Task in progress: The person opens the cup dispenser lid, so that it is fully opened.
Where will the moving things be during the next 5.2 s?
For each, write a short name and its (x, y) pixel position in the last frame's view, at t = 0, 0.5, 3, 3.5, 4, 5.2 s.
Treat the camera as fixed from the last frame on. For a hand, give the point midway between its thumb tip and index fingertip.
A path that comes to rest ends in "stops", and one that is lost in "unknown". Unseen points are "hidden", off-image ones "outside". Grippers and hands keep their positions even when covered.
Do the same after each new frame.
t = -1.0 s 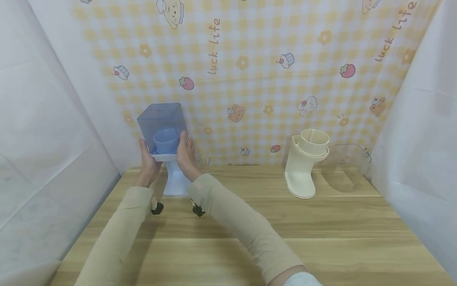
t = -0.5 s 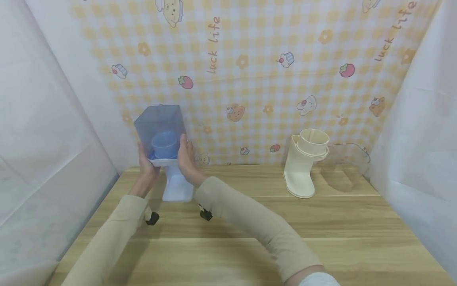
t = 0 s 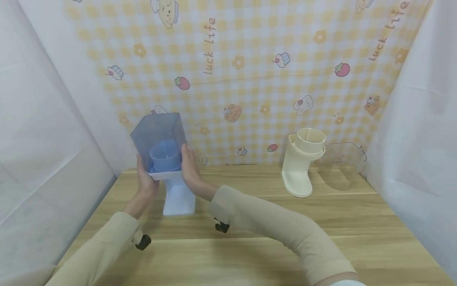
light blue cup dispenser base: (172, 177) (181, 190) (255, 212) (255, 212) (255, 216) (254, 216)
translucent grey-blue dispenser lid: (159, 142) (168, 152) (254, 173) hidden hidden (257, 174)
left hand: (139, 146) (148, 163) (234, 227) (236, 199) (242, 198) (241, 196)
right hand: (182, 144) (191, 154) unknown

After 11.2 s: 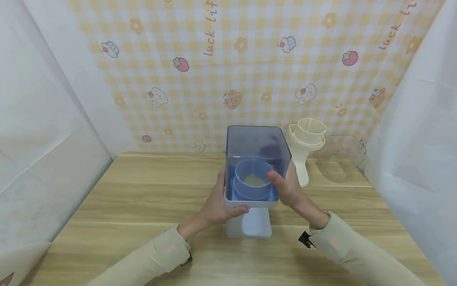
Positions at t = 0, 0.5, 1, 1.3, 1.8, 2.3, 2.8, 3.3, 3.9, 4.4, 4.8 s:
light blue cup dispenser base: (251, 203) (251, 202) (252, 200) (251, 199) (250, 200) (245, 203) (234, 209) (229, 211) stops
translucent grey-blue dispenser lid: (257, 161) (259, 158) (261, 153) (257, 154) (261, 144) (260, 127) (236, 111) (216, 127) (207, 144) (209, 148) (212, 152)
left hand: (239, 185) (238, 184) (239, 184) (238, 182) (238, 183) (232, 187) (219, 192) (214, 196) stops
right hand: (266, 161) (266, 162) (271, 152) (268, 154) (275, 140) (276, 122) (256, 104) (232, 117) (220, 136) (220, 141) (224, 144)

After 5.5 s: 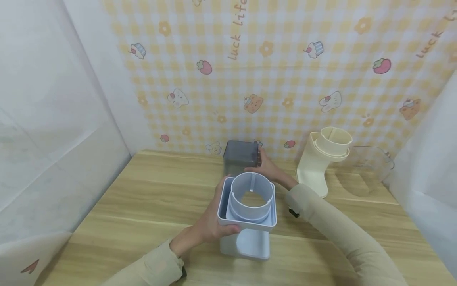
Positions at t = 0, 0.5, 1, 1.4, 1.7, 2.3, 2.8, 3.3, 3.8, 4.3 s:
light blue cup dispenser base: (248, 220) (249, 221) (248, 220) (248, 220) (244, 221) (232, 228) (205, 208) (184, 171) (183, 154) (182, 152)
left hand: (231, 201) (231, 202) (214, 195) (198, 236) (210, 237) (194, 202) (167, 172) (150, 137) (157, 122) (157, 123)
right hand: (248, 156) (258, 159) (278, 156) (251, 156) (239, 163) (242, 182) (220, 164) (189, 132) (188, 120) (190, 121)

